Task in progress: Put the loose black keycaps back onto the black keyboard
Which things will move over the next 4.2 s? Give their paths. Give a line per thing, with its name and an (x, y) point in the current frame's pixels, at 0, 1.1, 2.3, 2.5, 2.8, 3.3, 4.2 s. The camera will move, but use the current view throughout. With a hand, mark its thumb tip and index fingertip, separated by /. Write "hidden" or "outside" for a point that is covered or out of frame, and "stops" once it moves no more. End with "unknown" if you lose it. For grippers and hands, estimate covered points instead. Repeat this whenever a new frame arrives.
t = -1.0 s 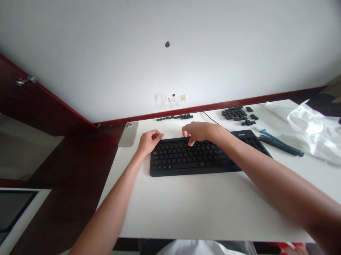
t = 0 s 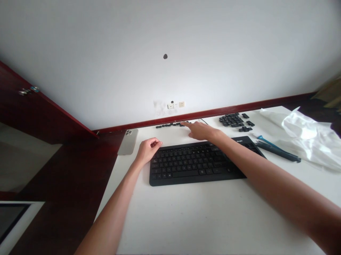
small black keycap: (182, 125) (183, 131) (194, 152) (193, 152) (191, 152) hidden hidden
right hand: (191, 133)/(182, 122) (183, 133)/(179, 131) (197, 151)/(194, 152) (196, 152)/(192, 154) (196, 152)/(191, 154) (196, 155)/(195, 159) (201, 150)/(195, 143)

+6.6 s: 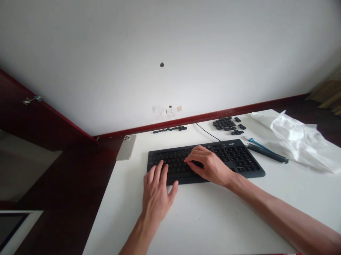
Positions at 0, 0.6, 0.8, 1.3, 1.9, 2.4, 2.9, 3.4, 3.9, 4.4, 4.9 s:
left hand: (174, 181)/(170, 164) (172, 182)/(168, 167) (172, 182)/(169, 167) (170, 181)/(168, 167) (168, 178)/(168, 164) stops
right hand: (190, 163)/(184, 163) outside/(176, 250) (169, 251)/(174, 243) (166, 245)/(174, 242) (166, 238)/(178, 235) (170, 239)/(166, 239) (170, 239)/(165, 240) (170, 240)/(165, 239) (168, 240)/(167, 241) (169, 241)/(168, 240) (169, 238)/(167, 239)

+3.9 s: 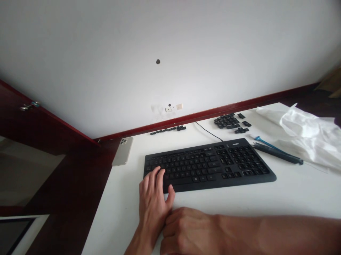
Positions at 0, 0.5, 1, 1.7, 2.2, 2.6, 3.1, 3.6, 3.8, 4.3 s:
right hand: outside outside outside outside outside outside (167, 247)/(170, 244) (189, 180)/(182, 171) (186, 177)/(183, 171) (187, 178)/(182, 172)

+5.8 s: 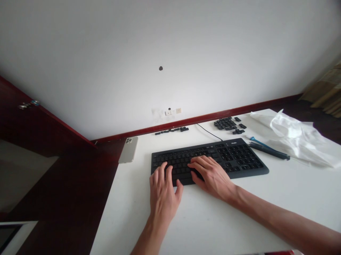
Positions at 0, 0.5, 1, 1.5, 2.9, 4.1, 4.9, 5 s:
small black keycap: (182, 130) (182, 130) (182, 130) (182, 130) (182, 135) (195, 150) (195, 153) (195, 153)
left hand: (174, 179)/(173, 167) (165, 162)/(164, 156) (153, 136)/(155, 140) (155, 135)/(157, 139) stops
right hand: (194, 172)/(189, 166) (194, 171)/(189, 166) (196, 168)/(190, 163) (190, 115)/(186, 115) (185, 133)/(182, 132) (199, 151)/(197, 151) (197, 154)/(197, 154) (197, 154)/(197, 154)

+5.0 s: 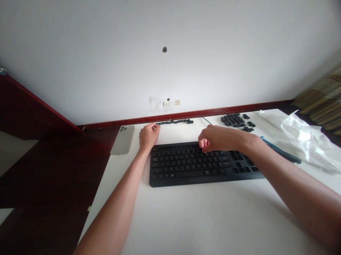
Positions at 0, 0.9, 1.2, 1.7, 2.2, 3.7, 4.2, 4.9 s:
small black keycap: (190, 122) (190, 122) (190, 122) (190, 122) (190, 122) (193, 126) (207, 142) (209, 149)
right hand: (205, 151)/(204, 151) (203, 150)/(201, 144) (204, 150)/(198, 143) (203, 151)/(198, 143) (196, 125)/(189, 117) (197, 128)/(193, 127) (212, 143)/(209, 143) (212, 150)/(210, 151)

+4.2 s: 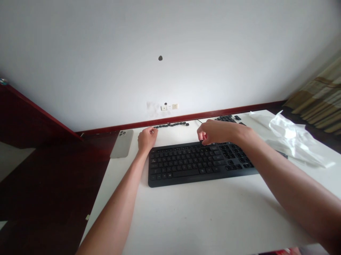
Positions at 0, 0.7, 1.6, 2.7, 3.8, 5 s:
small black keycap: (201, 142) (203, 149) (203, 149) (202, 144) (202, 148) (202, 148)
right hand: (206, 143)/(203, 143) (206, 150)/(204, 150) (207, 148)/(208, 150) (205, 144)/(203, 146) (206, 149)/(201, 149) (202, 149)/(203, 150)

